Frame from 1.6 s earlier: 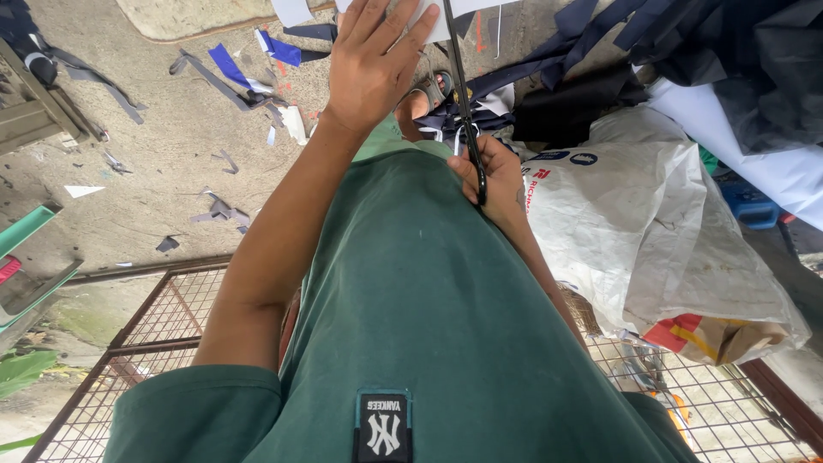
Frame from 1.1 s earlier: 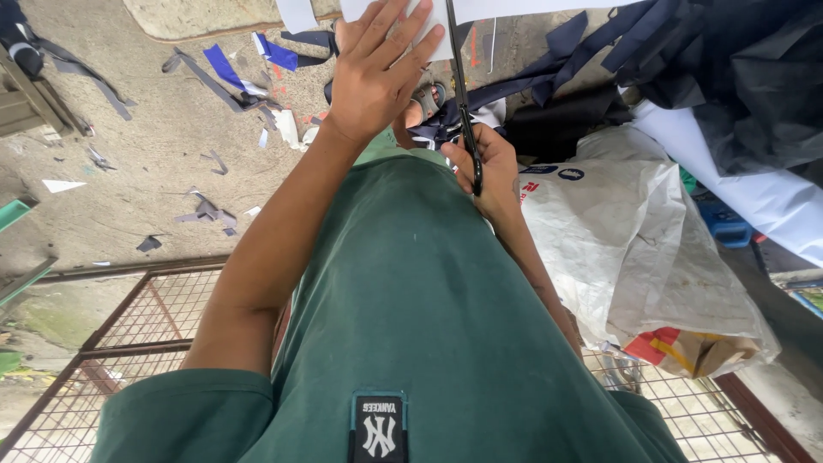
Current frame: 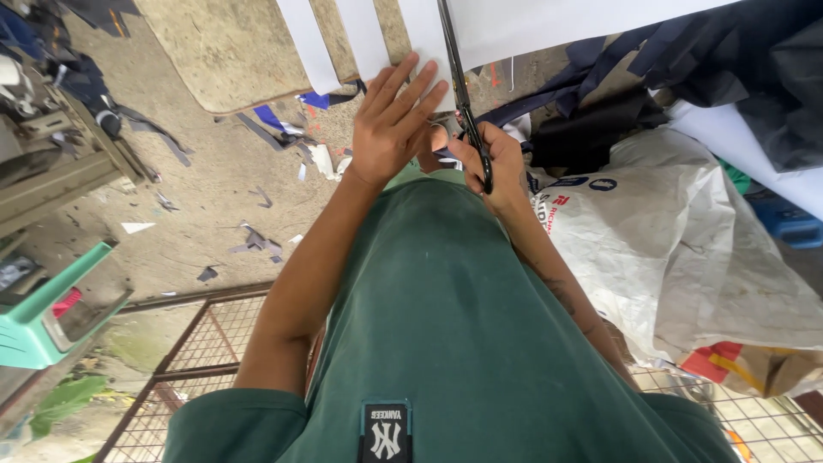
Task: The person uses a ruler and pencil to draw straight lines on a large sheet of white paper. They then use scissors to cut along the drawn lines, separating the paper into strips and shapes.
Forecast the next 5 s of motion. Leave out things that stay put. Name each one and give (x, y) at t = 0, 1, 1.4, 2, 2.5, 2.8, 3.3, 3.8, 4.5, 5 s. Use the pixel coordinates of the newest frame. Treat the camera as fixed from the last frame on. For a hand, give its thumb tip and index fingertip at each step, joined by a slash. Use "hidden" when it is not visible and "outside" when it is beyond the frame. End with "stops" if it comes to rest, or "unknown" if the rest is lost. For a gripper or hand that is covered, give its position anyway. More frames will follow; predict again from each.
black scissors: (464, 109) (467, 101) (457, 73) (450, 54) (444, 33) (438, 23) outside outside outside outside
right hand: (451, 142)/(470, 155) (452, 141)/(475, 153) (441, 122)/(468, 136) (435, 103)/(461, 118) (429, 85)/(454, 100) (423, 80)/(448, 93) (426, 66)/(440, 73) (412, 39)/(440, 57) (401, 3)/(430, 24) outside/(427, 12)

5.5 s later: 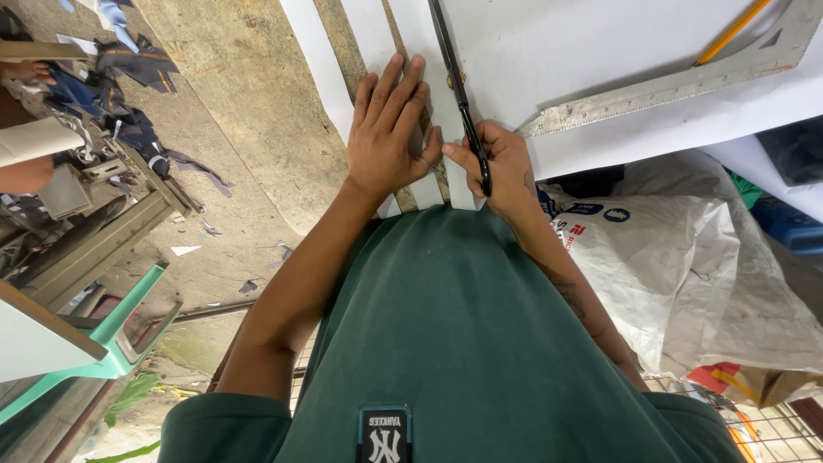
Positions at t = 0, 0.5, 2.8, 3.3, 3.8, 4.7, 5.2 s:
black scissors: (460, 95) (453, 71) (447, 50) (442, 31) (435, 8) outside outside
left hand: (438, 123)/(429, 89) (435, 123)/(428, 92) outside/(338, 4) unknown
right hand: (444, 144)/(471, 159) (438, 124)/(463, 138) (435, 110)/(462, 124) (428, 96)/(454, 107) (421, 74)/(446, 86) (405, 41)/(433, 56) (389, 5)/(417, 26)

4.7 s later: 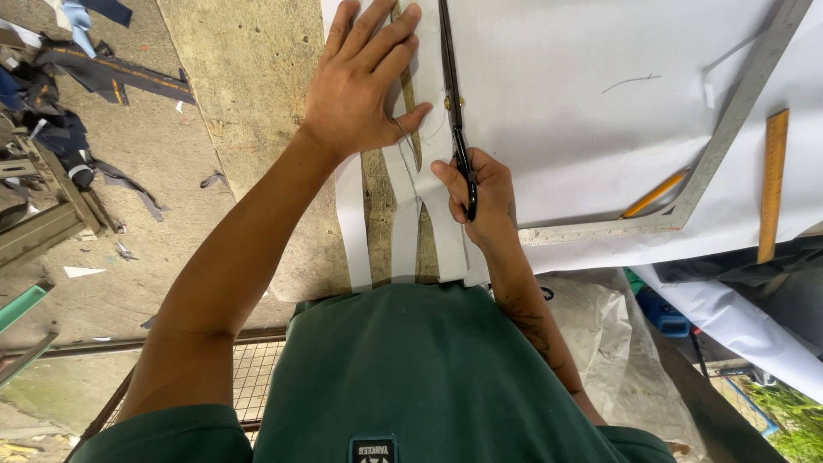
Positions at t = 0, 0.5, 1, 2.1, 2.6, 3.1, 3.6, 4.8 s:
black scissors: (454, 109) (451, 85) (448, 58) (447, 19) outside outside outside (488, 215)
left hand: (434, 101)/(415, 48) (437, 103)/(418, 49) (432, 105)/(414, 55) (433, 101)/(413, 59) (430, 99)/(415, 55) (431, 105)/(410, 64) (427, 104)/(408, 64) (416, 118)/(414, 53)
right hand: (434, 162)/(453, 178) (431, 138)/(448, 157) (427, 110)/(444, 134) (422, 68)/(442, 94) (414, 31)/(442, 64) outside/(433, 21) outside/(440, 3) (464, 260)/(476, 281)

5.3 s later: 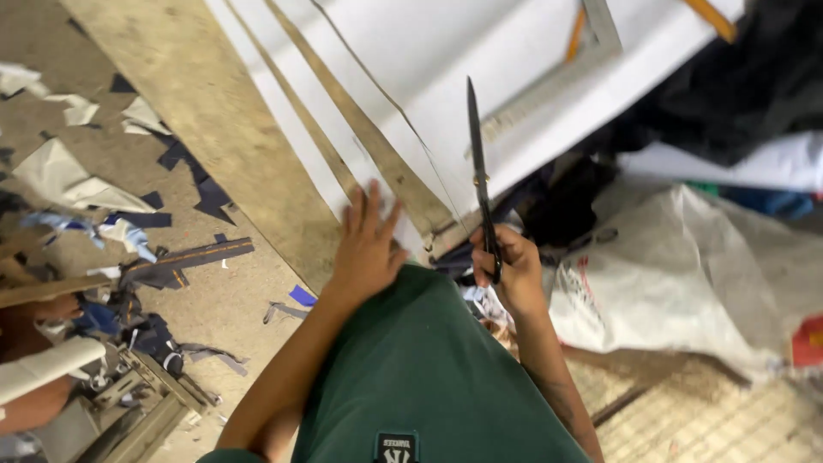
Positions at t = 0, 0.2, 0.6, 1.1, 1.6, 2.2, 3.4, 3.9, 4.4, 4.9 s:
black scissors: (482, 186) (503, 250) (526, 309) (277, 192) (120, 91) outside outside outside outside outside
large white paper sheet: (495, 77) (495, 77) (495, 77) (495, 77) (495, 77) outside outside outside outside outside
left hand: (407, 253)/(402, 202) (456, 365)/(471, 343) (375, 363)/(384, 358) (79, 231)/(99, 237) outside outside outside outside stops
right hand: (471, 254)/(475, 243) (484, 303)/(487, 293) (487, 358)/(491, 349) (246, 240)/(257, 234) (110, 125)/(129, 164) outside/(32, 25) outside outside outside outside

